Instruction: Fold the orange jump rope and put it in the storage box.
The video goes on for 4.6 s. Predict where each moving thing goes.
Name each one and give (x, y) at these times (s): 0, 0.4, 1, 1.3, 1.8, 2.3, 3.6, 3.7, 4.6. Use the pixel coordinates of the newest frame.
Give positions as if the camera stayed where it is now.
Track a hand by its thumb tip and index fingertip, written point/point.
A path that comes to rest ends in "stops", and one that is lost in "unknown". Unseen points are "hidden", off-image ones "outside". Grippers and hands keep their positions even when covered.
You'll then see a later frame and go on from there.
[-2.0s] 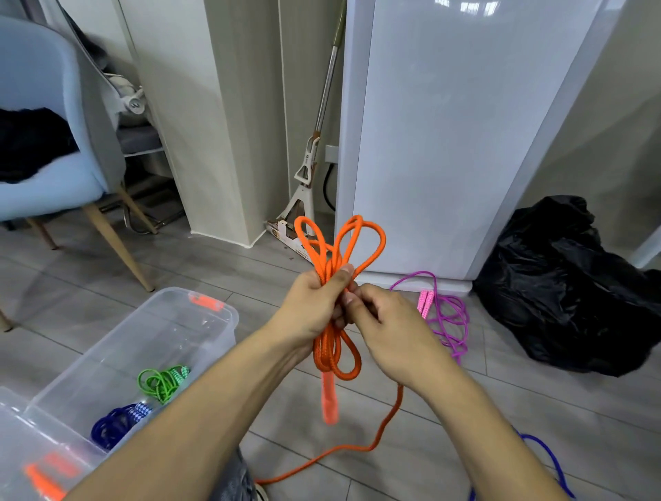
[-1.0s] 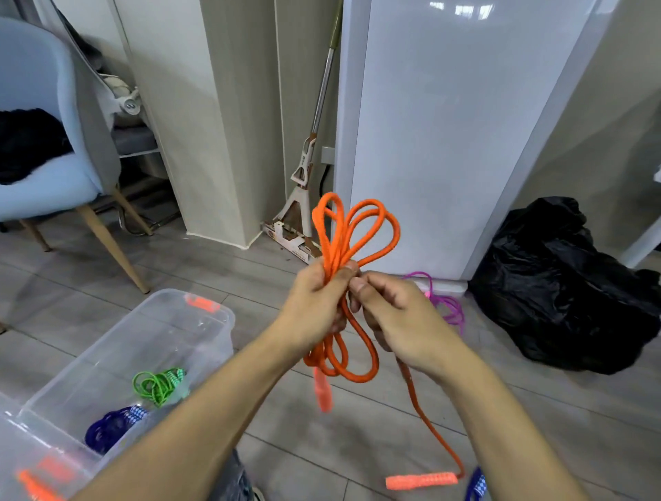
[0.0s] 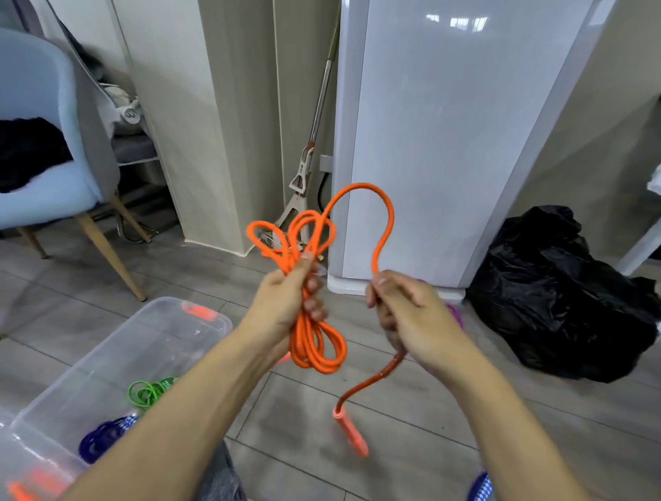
orange jump rope: (306, 289) (324, 312) (260, 276) (262, 279) (295, 299) (416, 357) (313, 281) (320, 293) (317, 319)
left hand: (314, 253)/(322, 273) (349, 289)/(350, 304) (266, 236)/(272, 250) (270, 238)/(273, 258) (308, 288)/(314, 302) (400, 378)/(399, 384) (310, 290)/(326, 297) (311, 300)/(322, 306) (323, 300)/(337, 325)
right hand: (373, 281)/(369, 311) (327, 323)/(340, 353) (377, 336)/(395, 364) (446, 294)/(462, 329) (455, 297)/(445, 313) (375, 264)/(370, 273) (337, 324)/(328, 353) (345, 337)/(337, 356) (377, 303)/(379, 317)

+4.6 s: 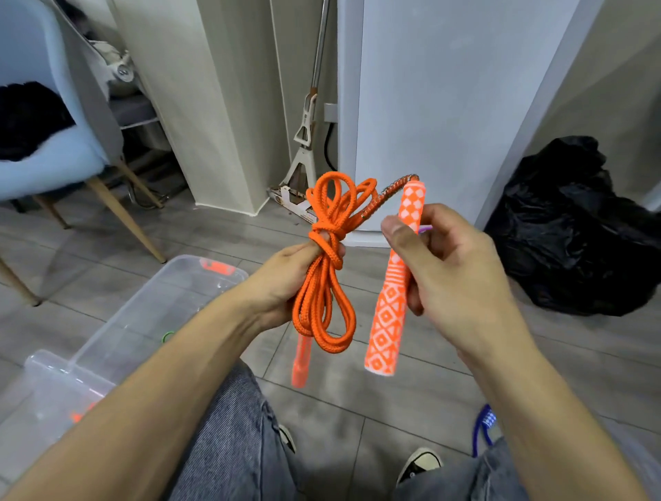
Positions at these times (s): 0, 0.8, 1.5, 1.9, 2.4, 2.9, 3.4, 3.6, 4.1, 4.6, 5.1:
orange jump rope: (328, 248) (335, 249) (321, 224) (333, 236) (331, 216) (338, 222) (342, 224) (314, 238) (291, 221) (317, 238) (329, 237)
left hand: (334, 234)/(349, 256) (334, 229)/(353, 253) (318, 215)/(333, 235) (340, 227)/(340, 247) (339, 200)/(347, 228) (339, 212)/(354, 239) (335, 212)/(348, 239) (305, 212)/(335, 226) (287, 207)/(296, 207) (302, 223)/(322, 221) (322, 223)/(344, 224)
right hand: (386, 222)/(389, 236) (423, 224)/(413, 241) (367, 246)/(383, 248) (388, 241)/(395, 243) (389, 246)/(391, 252) (411, 237)/(409, 241) (335, 271)/(336, 278) (339, 274)/(364, 264) (332, 302)/(337, 311) (334, 271)/(325, 273) (326, 298)/(324, 296)

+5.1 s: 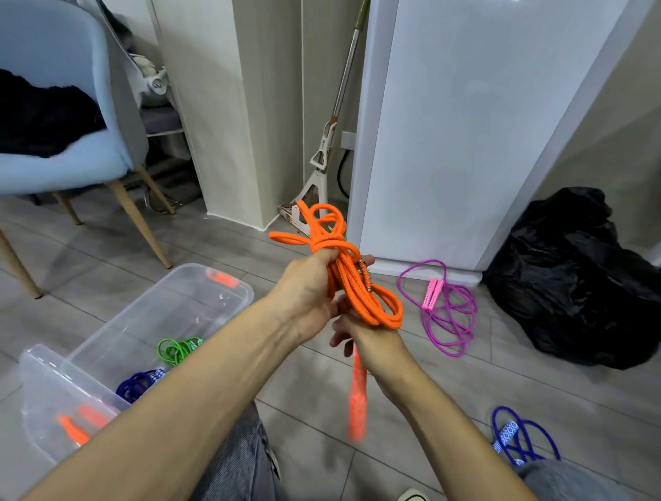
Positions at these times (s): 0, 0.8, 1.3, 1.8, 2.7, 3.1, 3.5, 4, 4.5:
orange jump rope: (343, 263) (352, 332) (316, 311) (285, 285) (196, 306) (156, 296) (149, 278) (183, 304) (183, 330)
left hand: (337, 250)/(358, 253) (361, 314)/(369, 280) (351, 280)/(347, 280) (323, 245)/(317, 258) (253, 301)/(253, 294) (202, 288)/(199, 286) (173, 272)/(178, 276) (199, 370)/(210, 354) (182, 371)/(183, 352)
right hand: (334, 323)/(332, 321) (372, 305)/(375, 327) (383, 303)/(409, 324) (391, 307)/(412, 321) (236, 256)/(226, 250) (193, 312)/(185, 291) (176, 303)/(174, 277) (197, 320)/(198, 301) (202, 351)/(207, 329)

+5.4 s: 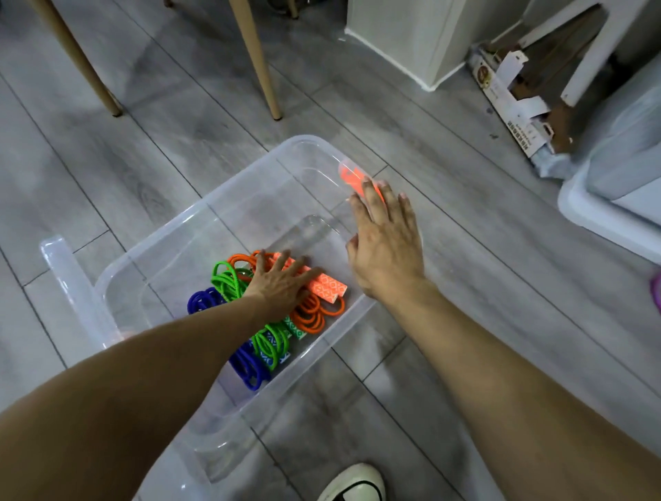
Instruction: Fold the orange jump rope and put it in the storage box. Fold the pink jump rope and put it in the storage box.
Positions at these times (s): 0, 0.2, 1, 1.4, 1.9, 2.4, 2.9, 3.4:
pink jump rope: (656, 291) (656, 291) (656, 291) (656, 291) (656, 291) outside outside outside
left hand: (311, 288)/(319, 264) (315, 280)/(322, 256) outside outside outside outside (639, 371)/(630, 352) (573, 397)/(583, 375)
right hand: (355, 236)/(360, 195) (358, 233)/(362, 189) outside outside outside outside (657, 393)/(634, 378) (656, 430)/(654, 434)

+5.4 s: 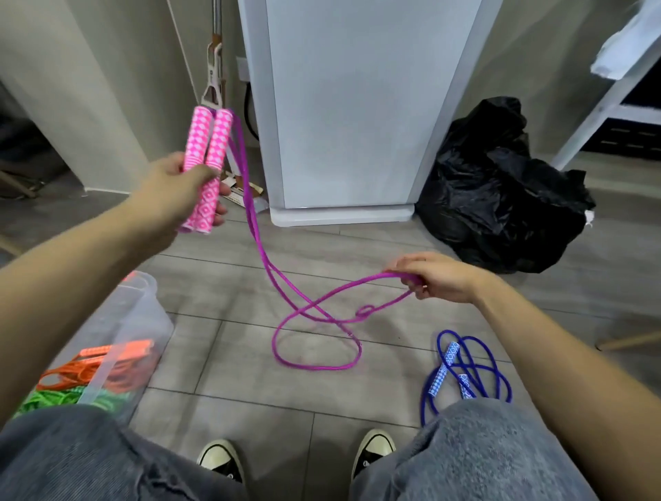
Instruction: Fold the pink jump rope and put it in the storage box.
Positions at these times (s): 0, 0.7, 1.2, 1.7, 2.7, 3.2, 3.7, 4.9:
pink jump rope: (294, 289) (270, 280) (289, 314) (225, 357) (248, 359) (249, 270) (234, 263) hidden
left hand: (214, 173)/(215, 169) (245, 194)/(250, 193) outside (156, 163)/(150, 166) (234, 373)/(225, 379) (138, 220)/(136, 223) (109, 156)/(106, 163) (258, 237)/(272, 235)
right hand: (391, 268)/(383, 276) (303, 169)/(302, 177) (567, 132)/(556, 140) (402, 262)/(398, 261) (226, 430)/(245, 419) (363, 337)/(367, 333) (367, 322)/(376, 327) (299, 206)/(301, 206)

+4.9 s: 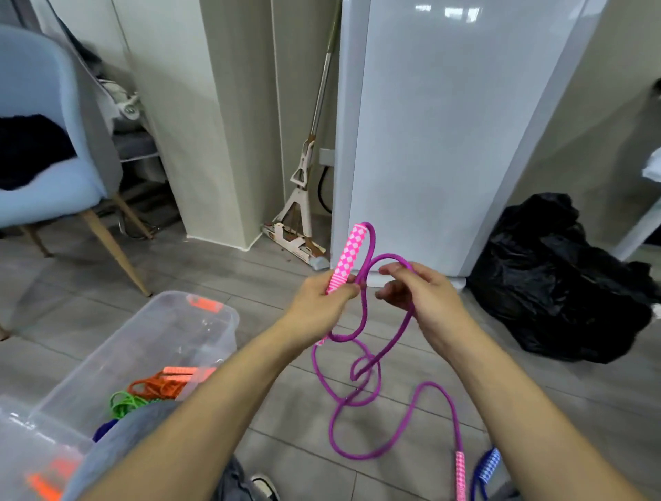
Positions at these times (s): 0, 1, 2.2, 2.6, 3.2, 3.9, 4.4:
pink jump rope: (364, 341) (383, 346) (355, 334) (352, 338) (354, 327) (355, 324) (363, 315)
left hand: (356, 284)/(364, 284) (356, 258)/(368, 262) (352, 260)/(364, 276) (341, 247)/(356, 261) (299, 229)/(312, 235) (326, 235)/(336, 249) (337, 251)/(348, 258)
right hand: (385, 266)/(385, 266) (398, 251)/(391, 264) (365, 261)/(364, 276) (355, 263)/(352, 284) (390, 262)/(386, 280) (382, 257)/(386, 281) (400, 247)/(394, 267)

